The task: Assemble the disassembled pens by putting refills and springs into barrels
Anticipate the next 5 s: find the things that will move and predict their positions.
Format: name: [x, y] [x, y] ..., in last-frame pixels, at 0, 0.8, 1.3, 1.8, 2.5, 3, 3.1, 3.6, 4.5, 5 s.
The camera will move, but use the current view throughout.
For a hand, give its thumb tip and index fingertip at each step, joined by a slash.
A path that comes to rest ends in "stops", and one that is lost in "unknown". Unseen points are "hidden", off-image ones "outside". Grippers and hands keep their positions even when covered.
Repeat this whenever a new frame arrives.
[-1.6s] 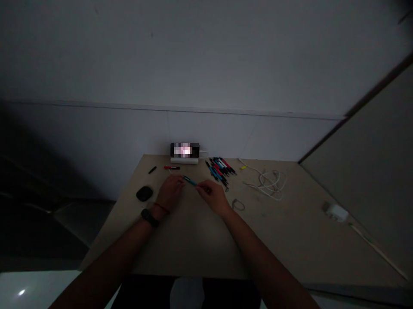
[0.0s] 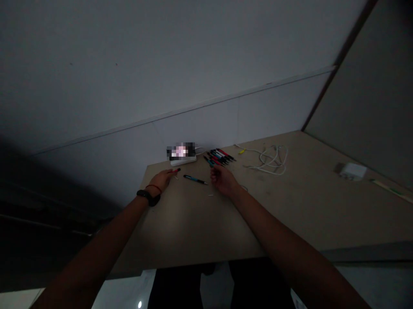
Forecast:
red pen barrel: [176, 171] [170, 176] [178, 176] [188, 180] [191, 181] stops
left hand: [171, 178]/[177, 175] [176, 177]/[175, 176] [184, 179]/[175, 171] [187, 178]/[183, 179] [189, 177]/[188, 176] [191, 179]/[191, 178] [191, 179]/[191, 178] [191, 178]/[190, 177] [193, 181]/[193, 178] [196, 183]/[196, 182]
right hand: [212, 166]/[213, 170] [205, 169]/[208, 175] [211, 204]/[212, 194] [206, 194]/[209, 194] [194, 187]/[203, 193] [191, 189]/[201, 196] [192, 189]/[201, 196] [195, 184]/[203, 191] [195, 183]/[203, 190] [195, 180]/[202, 190]

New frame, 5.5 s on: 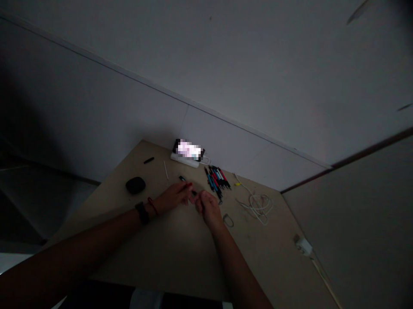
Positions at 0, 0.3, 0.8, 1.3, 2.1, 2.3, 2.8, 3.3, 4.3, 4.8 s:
red pen barrel: [187, 186] [183, 180] [186, 183] [187, 185] [187, 184] [188, 184] [187, 184] [188, 188] [187, 188] [189, 197]
left hand: [194, 188]/[194, 193] [192, 182]/[193, 190] [195, 189]/[192, 200] [195, 192]/[192, 199] [195, 191]/[191, 200] [195, 192]/[191, 200] [194, 191]/[190, 200] [195, 195]/[192, 199] [196, 192]/[193, 200] [195, 201]/[197, 201]
right hand: [202, 192]/[195, 203] [203, 194]/[199, 197] [205, 202]/[206, 197] [202, 202]/[202, 196] [198, 196]/[201, 194] [197, 196]/[201, 194] [197, 196]/[200, 194] [198, 195]/[200, 189] [202, 192]/[203, 192] [202, 194]/[201, 194]

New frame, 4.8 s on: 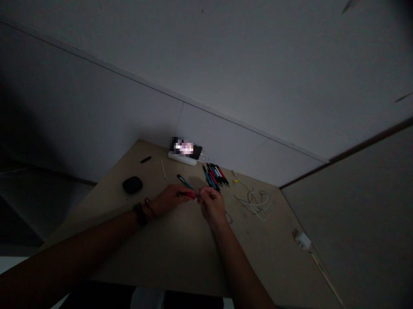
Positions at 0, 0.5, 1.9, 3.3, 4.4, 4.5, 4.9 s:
red pen barrel: [187, 195] [184, 186] [163, 178] [171, 190] [164, 179] [164, 179] [169, 181]
white pen refill: [163, 168] [163, 168] [163, 168] hidden [172, 177] [173, 178] [183, 178]
left hand: [193, 199]/[195, 199] [191, 190]/[192, 195] [158, 178]/[165, 178] [169, 190]/[176, 184] [166, 180]/[164, 180] [165, 180]/[162, 180] [174, 180]/[172, 182]
right hand: [200, 192]/[199, 192] [205, 189]/[205, 188] [194, 191]/[193, 193] [208, 185]/[206, 187] [206, 185]/[204, 188] [205, 185]/[204, 188] [201, 187]/[199, 189]

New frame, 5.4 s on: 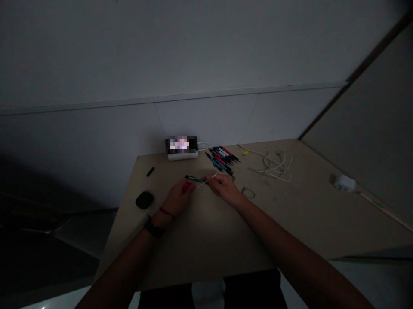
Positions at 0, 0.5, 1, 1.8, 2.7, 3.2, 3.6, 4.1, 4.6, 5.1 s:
red pen barrel: [187, 186] [190, 189] [193, 195] [195, 198] [194, 190] [194, 192] [194, 193] [189, 189] [191, 193] [191, 192]
white pen refill: [206, 180] [210, 177] [218, 189] [221, 204] [212, 176] [212, 178] [201, 187] [188, 179] [192, 183] [193, 183]
left hand: [195, 185]/[195, 189] [195, 188]/[196, 189] [200, 190]/[204, 188] [200, 194]/[203, 197] [202, 190]/[201, 196] [202, 190]/[202, 196] [202, 190]/[203, 198] [198, 184]/[202, 193] [201, 187]/[205, 196] [201, 187]/[205, 196]
right hand: [206, 177]/[202, 185] [215, 171]/[206, 177] [214, 168]/[214, 184] [200, 192]/[213, 205] [211, 174]/[203, 181] [209, 177]/[203, 184] [197, 193]/[194, 190] [214, 191]/[209, 188] [215, 186]/[215, 181] [209, 178]/[207, 173]

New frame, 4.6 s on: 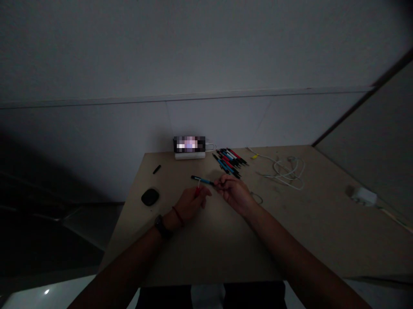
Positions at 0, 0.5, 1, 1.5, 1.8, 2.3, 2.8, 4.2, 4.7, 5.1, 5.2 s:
red pen barrel: [197, 193] [197, 193] [202, 195] stops
white pen refill: [199, 184] [200, 183] [209, 187] [213, 189] [213, 189] [212, 191] stops
left hand: [207, 188]/[211, 198] [207, 188]/[211, 198] [211, 193]/[212, 202] [213, 197]/[210, 207] [214, 197]/[210, 207] [214, 197]/[209, 206] [213, 196]/[209, 206] [214, 196]/[209, 208] [214, 196]/[211, 207] [213, 196]/[212, 206] [211, 194]/[212, 205]
right hand: [221, 188]/[222, 183] [215, 180]/[214, 175] [218, 178]/[216, 179] [221, 180]/[216, 178] [220, 183]/[214, 180] [219, 185]/[214, 180] [216, 187]/[211, 183] [218, 185]/[211, 182] [215, 186]/[208, 183] [209, 191]/[203, 185] [221, 178]/[212, 174]

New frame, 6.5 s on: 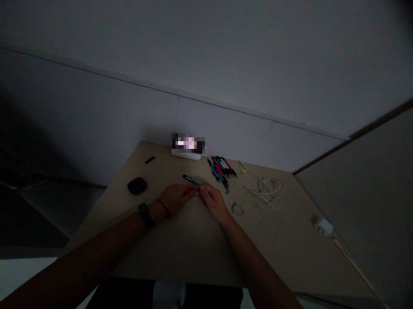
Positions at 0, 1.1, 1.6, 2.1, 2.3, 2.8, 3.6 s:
red pen barrel: [193, 190] [203, 185] [203, 184] [204, 185] stops
black pen grip section: [150, 160] [150, 160] [157, 161] [183, 157] [184, 162] [188, 167] [190, 167]
left hand: [198, 193]/[194, 196] [153, 165]/[150, 159] [154, 165]/[156, 166] [188, 165]/[182, 160] [191, 166]/[186, 167] [192, 170]/[191, 169] [195, 172]/[192, 171]
right hand: [198, 189]/[193, 195] [203, 180]/[199, 181] [198, 182]/[194, 181] [197, 183]/[193, 181] [197, 184]/[192, 182] stops

